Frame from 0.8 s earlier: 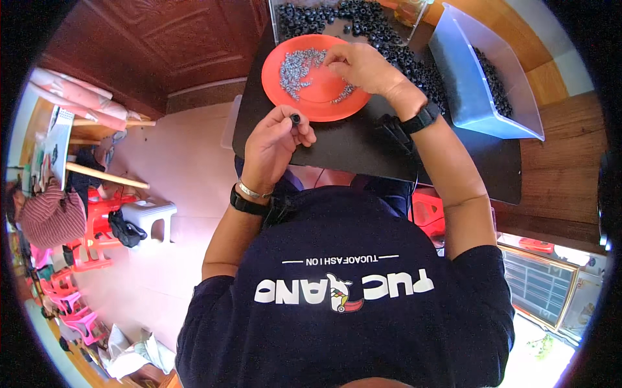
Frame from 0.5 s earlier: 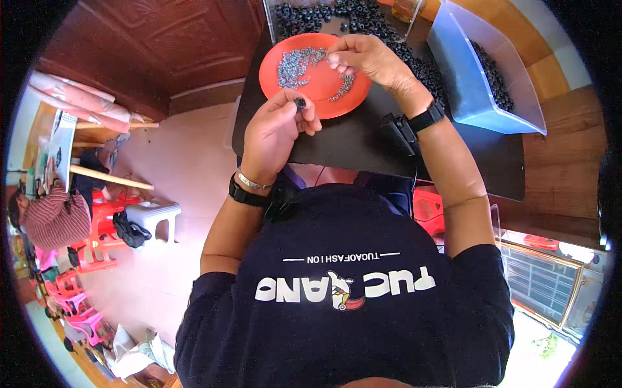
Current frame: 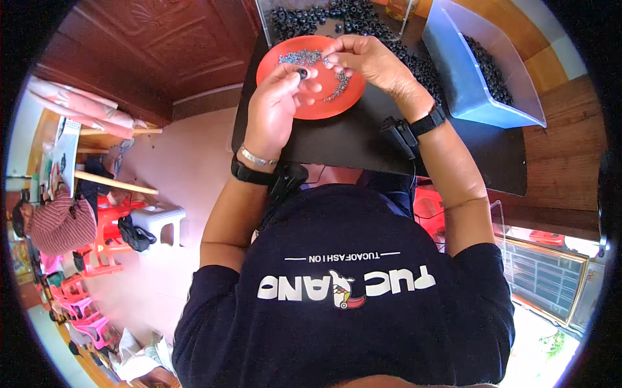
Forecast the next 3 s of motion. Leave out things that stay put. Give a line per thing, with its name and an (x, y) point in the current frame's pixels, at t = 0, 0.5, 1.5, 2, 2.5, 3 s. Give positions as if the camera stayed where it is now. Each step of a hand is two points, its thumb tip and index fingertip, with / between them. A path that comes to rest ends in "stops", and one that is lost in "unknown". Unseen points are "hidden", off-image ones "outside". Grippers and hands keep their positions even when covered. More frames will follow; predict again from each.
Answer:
small black plastic cap: (302, 74) (307, 60) (264, 82) (297, 81) (312, 80) hidden
left hand: (294, 73)/(307, 71) (299, 59)/(310, 59) (254, 84)/(267, 82) (284, 82)/(299, 81) (303, 80)/(315, 79) (304, 78)/(317, 76)
right hand: (329, 60)/(324, 59) (324, 65)/(324, 59) (311, 78)/(308, 74) (327, 60)/(316, 55) (329, 68)/(320, 63) (321, 75)/(311, 65)

